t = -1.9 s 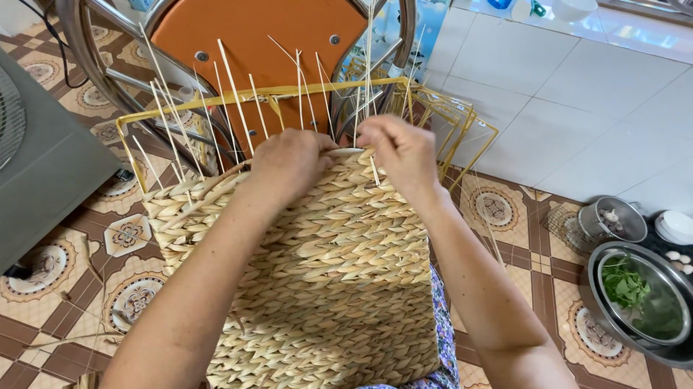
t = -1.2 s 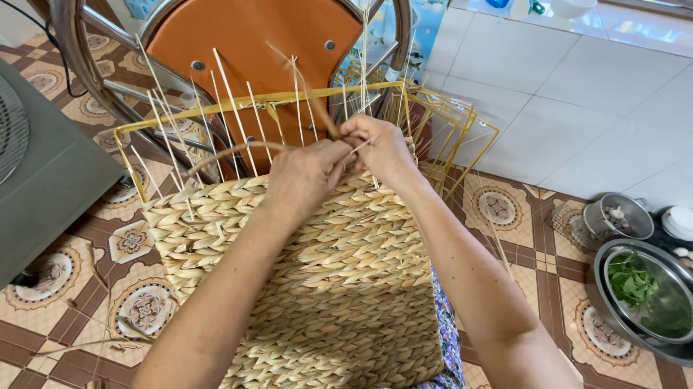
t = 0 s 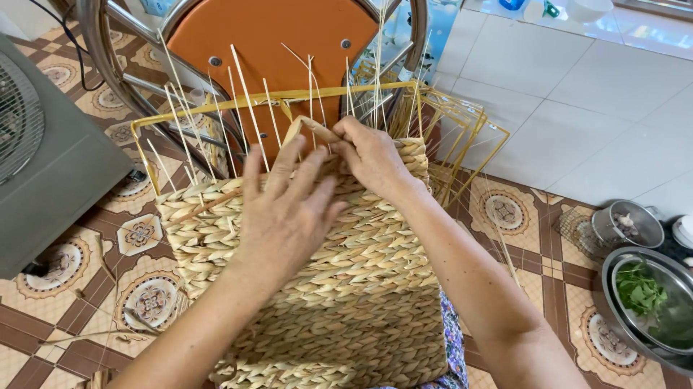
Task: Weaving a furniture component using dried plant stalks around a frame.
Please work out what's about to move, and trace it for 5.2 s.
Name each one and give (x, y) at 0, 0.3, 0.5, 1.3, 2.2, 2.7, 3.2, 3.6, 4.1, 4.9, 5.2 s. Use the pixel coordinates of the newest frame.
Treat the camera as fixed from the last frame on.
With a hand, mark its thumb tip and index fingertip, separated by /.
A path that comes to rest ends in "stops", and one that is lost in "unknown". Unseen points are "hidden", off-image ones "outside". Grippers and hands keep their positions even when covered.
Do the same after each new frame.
long tan dried stalk: (298, 128) (213, 54) (263, 63) (144, 217) (135, 252) (238, 205) (319, 169) (99, 206) (260, 45) outside (399, 32)
short brown dried stalk ends: (211, 203) (288, 197) (214, 209) (321, 203) (288, 93) (295, 134) (216, 161) hidden hidden (284, 218) (281, 216)
left hand: (340, 206)/(320, 187) (228, 143)/(220, 129) (315, 160)/(313, 158) (281, 170)/(280, 163) (329, 163)/(314, 162) (328, 178)/(330, 167) (315, 206)/(302, 145) (276, 160)/(270, 162) (296, 189)/(296, 182) (284, 140)/(279, 136) (281, 133)/(275, 134)
right hand: (333, 143)/(334, 139) (337, 141)/(336, 135) (340, 140)/(338, 131) (334, 146)/(332, 143) (331, 151)/(330, 139) (326, 151)/(320, 151) (324, 145)/(320, 135) (306, 166)/(305, 148) (317, 147)/(321, 131) (318, 160)/(315, 157) (313, 157)/(313, 145)

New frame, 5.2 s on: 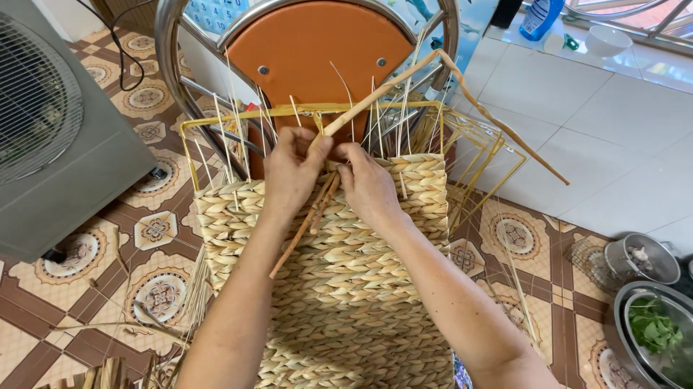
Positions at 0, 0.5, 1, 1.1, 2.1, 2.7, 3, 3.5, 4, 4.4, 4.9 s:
woven panel on yellow wire frame: (330, 259) (332, 258) (332, 261) (332, 263) (332, 249) (307, 255) (303, 246) (294, 229) (343, 237) (365, 229) (379, 236)
long tan dried stalk: (435, 54) (399, 101) (360, 123) (354, 128) (283, 206) (221, 218) (168, 224) (94, 247) (309, 317) (317, 296) (323, 300)
short brown dried stalk ends: (305, 221) (312, 209) (310, 207) (309, 211) (299, 216) (296, 242) (292, 236) (285, 223) (406, 290) (413, 269) (417, 259)
left hand: (312, 142)/(306, 142) (288, 154)/(293, 158) (270, 169)/(280, 169) (269, 174)/(280, 178) (240, 223)/(241, 213) (83, 276)/(115, 284) (92, 268)/(122, 250) (10, 281)/(56, 240) (166, 267)/(199, 232) (238, 250)/(258, 231) (279, 248)/(291, 241)
right hand: (340, 167)/(341, 156) (340, 164)/(339, 156) (338, 164)/(337, 159) (338, 166)/(336, 160) (323, 155)/(334, 148) (323, 150)/(335, 156) unknown

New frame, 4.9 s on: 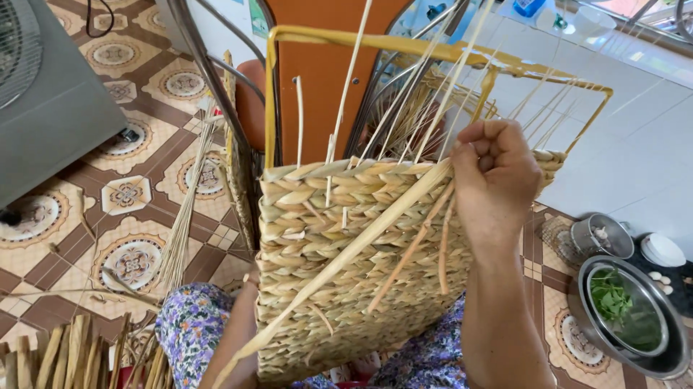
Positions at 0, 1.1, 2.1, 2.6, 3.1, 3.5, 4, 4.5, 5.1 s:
woven panel on yellow wire frame: (368, 221) (328, 221) (328, 229) (320, 232) (321, 245) (320, 241) (320, 234) (316, 227) (316, 233)
long tan dried stalk: (314, 286) (222, 247) (226, 261) (226, 263) (230, 262) (226, 261) (168, 204) (193, 246) (166, 295)
short brown dried stalk ends: (414, 246) (306, 210) (324, 214) (314, 219) (310, 222) (307, 218) (308, 213) (305, 175) (312, 124)
left hand: (259, 230)/(271, 223) (248, 281)/(240, 270) (250, 286)/(226, 275) (251, 299)/(209, 286) (240, 286)/(223, 277) (288, 244)/(291, 238) (275, 175)/(259, 175) (299, 184)/(292, 185) (307, 166)/(307, 165)
right hand: (466, 148)/(466, 139) (322, 137)/(319, 132) (336, 151)/(332, 147) (327, 159)/(326, 157) (324, 173)/(320, 171) (327, 173)/(321, 169) (326, 168)/(321, 164) (328, 156)/(323, 149) (317, 166)/(316, 164)

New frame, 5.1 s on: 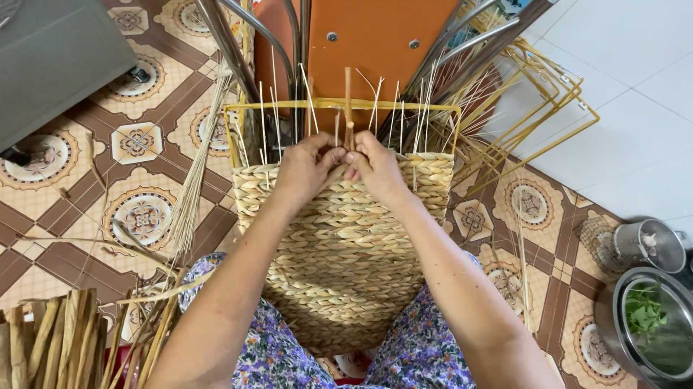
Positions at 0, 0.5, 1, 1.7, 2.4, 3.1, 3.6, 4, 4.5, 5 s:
woven panel on yellow wire frame: (342, 229) (345, 225) (345, 222) (347, 225) (346, 222) (347, 226) (347, 218) (342, 209) (338, 201) (336, 202)
long tan dried stalk: (184, 287) (312, 192) (195, 207) (284, 49) (193, 182) (192, 204) (201, 254) (288, 186) (247, 226) (243, 231)
short brown dried stalk ends: (348, 103) (320, 156) hidden hidden hidden (320, 128) hidden hidden hidden hidden
left hand: (338, 153)/(338, 151) (301, 159)/(304, 158) (299, 170)/(315, 155) (335, 146)/(331, 152) (318, 176)/(301, 167) (309, 160)/(309, 155) (313, 160)/(307, 146) (268, 167)/(273, 155) (81, 314)/(83, 304) (130, 299)/(125, 295)
right hand: (350, 153)/(348, 151) (341, 153)/(339, 151) (361, 137)/(352, 133) (340, 149)/(339, 151) (335, 149)/(333, 145) (327, 151)/(324, 149) (326, 152)/(325, 155) (320, 149)/(320, 147) (316, 138)/(317, 136) (317, 136)/(319, 133)

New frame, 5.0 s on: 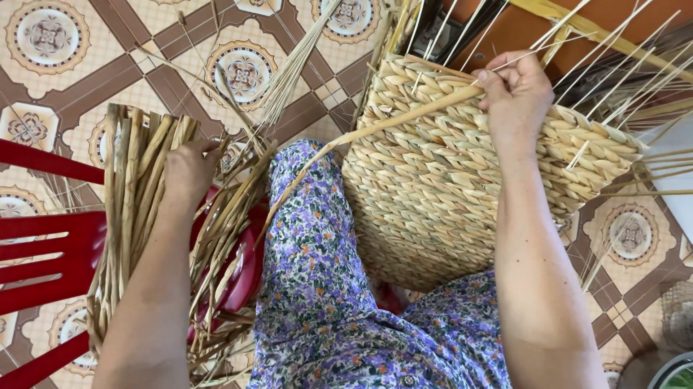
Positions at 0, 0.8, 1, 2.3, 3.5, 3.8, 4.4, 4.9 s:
woven panel on yellow wire frame: (460, 151) (456, 167) (457, 176) (462, 164) (463, 170) stops
long tan dried stalk: (352, 136) (353, 141) (363, 141) (331, 92) (303, 50) (339, 38) (330, 52) (327, 86)
olive-tan dried stalk: (217, 151) (306, 42) outside (254, 124) (394, 110) (271, 141) (289, 61) outside
right hand: (484, 69)/(490, 66) (478, 83)/(487, 76) (480, 88)/(481, 85) (499, 57)/(494, 64) (462, 82)/(462, 80) (459, 78)/(460, 78) (448, 84)/(448, 65) (451, 73)/(454, 72)

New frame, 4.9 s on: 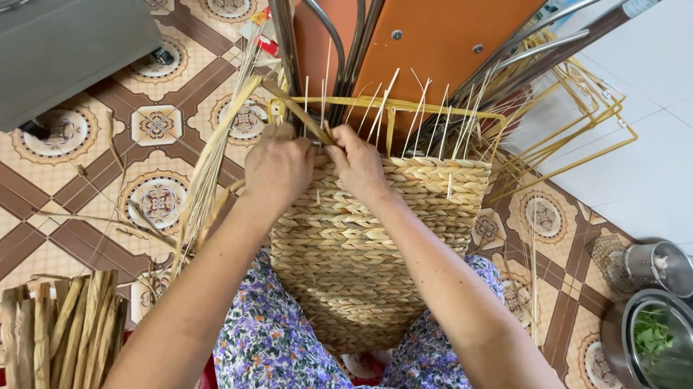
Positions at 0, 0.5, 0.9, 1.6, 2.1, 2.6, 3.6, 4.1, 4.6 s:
long tan dried stalk: (222, 200) (278, 247) (275, 239) (189, 197) (224, 54) (240, 164) (267, 165) (169, 170) (274, 156)
olive-tan dried stalk: (251, 84) (247, 73) (219, 174) (205, 176) (215, 196) (196, 277) (156, 215) (244, 132) (272, 173)
left hand: (313, 147)/(305, 144) (327, 171)/(322, 165) (290, 163)/(292, 146) (291, 168)/(299, 152) (300, 149)/(290, 153) (306, 161)/(303, 151) (272, 144)/(256, 136) (290, 144)/(283, 138) (268, 162)/(250, 147)
right hand: (328, 147)/(330, 145) (331, 140)/(324, 140) (319, 159)/(311, 152) (322, 148)/(315, 145) (315, 144)/(316, 144) (315, 152)/(303, 147) (293, 152)/(292, 150) (307, 140)/(306, 136) (292, 152)/(292, 145)

